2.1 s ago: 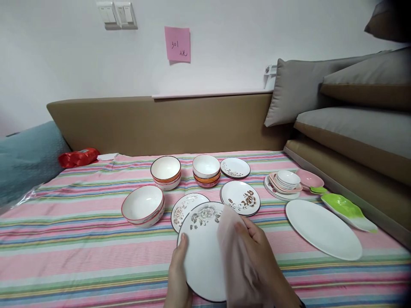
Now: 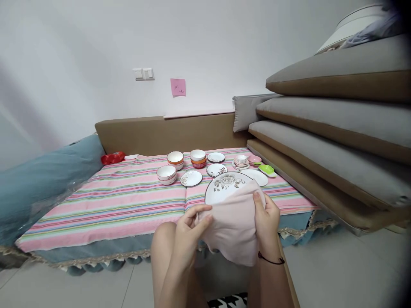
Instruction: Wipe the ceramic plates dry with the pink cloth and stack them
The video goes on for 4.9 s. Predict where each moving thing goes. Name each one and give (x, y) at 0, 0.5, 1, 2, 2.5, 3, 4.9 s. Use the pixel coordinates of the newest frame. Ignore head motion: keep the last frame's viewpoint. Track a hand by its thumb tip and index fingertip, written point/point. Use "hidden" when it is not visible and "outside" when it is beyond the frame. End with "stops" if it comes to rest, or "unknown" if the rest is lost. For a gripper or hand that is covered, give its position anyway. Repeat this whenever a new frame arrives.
large white floral plate: (232, 201) (235, 201) (238, 201) (216, 211) (217, 217) (218, 224) (214, 229)
pink cloth: (232, 226) (229, 219) (234, 223) (218, 226) (220, 231) (222, 243) (218, 250)
right hand: (255, 192)/(251, 194) (255, 197)/(252, 198) (255, 196)/(253, 198) (231, 196)/(227, 199) (232, 199)/(229, 198) (227, 206)/(230, 215) (225, 206)/(223, 210)

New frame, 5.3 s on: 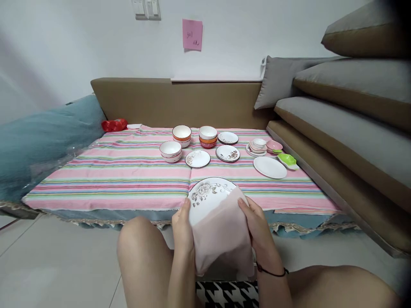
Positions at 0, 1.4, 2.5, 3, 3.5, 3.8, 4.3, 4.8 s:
large white floral plate: (217, 214) (207, 211) (217, 211) (233, 214) (248, 205) (259, 203) (227, 208) (223, 208)
pink cloth: (222, 237) (212, 226) (216, 228) (231, 233) (243, 235) (252, 230) (231, 234) (227, 234)
right hand: (238, 198)/(232, 194) (229, 201)/(223, 196) (237, 200)/(234, 204) (259, 206)/(252, 207) (280, 210)/(269, 207) (288, 209)/(278, 205) (250, 201)/(243, 201) (242, 202)/(238, 204)

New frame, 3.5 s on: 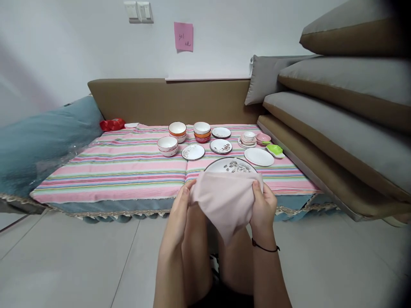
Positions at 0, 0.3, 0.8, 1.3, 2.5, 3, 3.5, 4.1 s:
large white floral plate: (231, 181) (241, 180) (216, 187) (213, 188) (213, 199) (209, 198) (206, 198) (202, 195)
pink cloth: (225, 201) (236, 202) (219, 206) (216, 207) (214, 208) (214, 221) (209, 196) (216, 195)
left hand: (187, 186)/(196, 179) (191, 183)/(197, 177) (201, 184)/(203, 181) (198, 184)/(199, 184) unknown
right hand: (255, 181)/(249, 182) (262, 181)/(257, 182) (235, 181)/(231, 183) (228, 182)/(226, 185) (221, 176)/(222, 180) (204, 188)/(200, 174) (187, 216)/(180, 195) (202, 210)/(193, 192)

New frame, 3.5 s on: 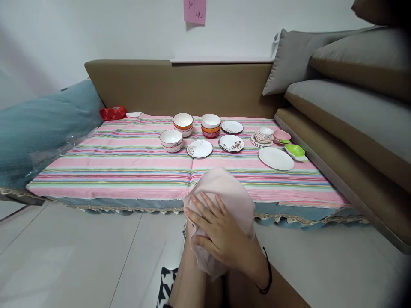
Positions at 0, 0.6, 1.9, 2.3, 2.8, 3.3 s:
pink cloth: (222, 214) (230, 212) (226, 212) (220, 216) (232, 215) (224, 214)
left hand: (202, 214)/(197, 192) (183, 199)/(209, 192) (192, 201)/(213, 193) (188, 201)/(207, 191) (189, 201)/(213, 192) (191, 200)/(212, 190)
right hand: (193, 239)/(184, 210) (211, 230)/(201, 207) (208, 223)/(200, 202) (208, 235)/(196, 211) (216, 210)/(215, 186) (204, 211)/(201, 186)

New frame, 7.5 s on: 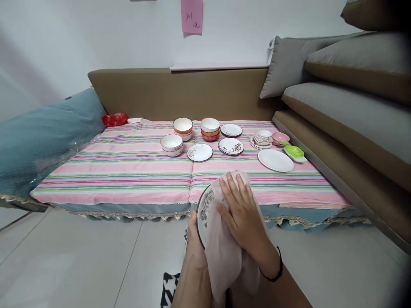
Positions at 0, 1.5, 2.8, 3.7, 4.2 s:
large white floral plate: hidden (206, 218) (216, 216) (222, 214) (222, 251)
pink cloth: (230, 234) (214, 232) (220, 230) (233, 232) (235, 256)
right hand: (217, 205)/(217, 180) (206, 241)/(197, 213) (195, 213)/(194, 184) (250, 198)/(248, 201) (230, 208)/(240, 218)

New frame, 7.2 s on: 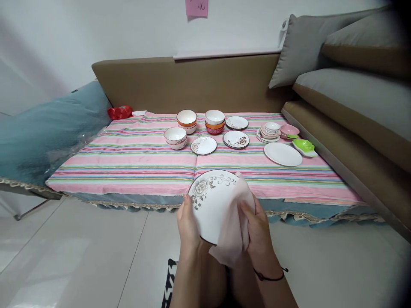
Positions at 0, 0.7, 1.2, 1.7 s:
large white floral plate: (217, 208) (220, 211) (223, 250) (218, 220)
pink cloth: (234, 224) (239, 220) (248, 245) (239, 225)
left hand: (188, 192)/(196, 190) (190, 192)/(201, 189) (206, 205)/(213, 213) (190, 192)/(203, 192)
right hand: (241, 199)/(242, 187) (243, 203)/(249, 186) (234, 215)/(226, 196) (242, 202)/(242, 184)

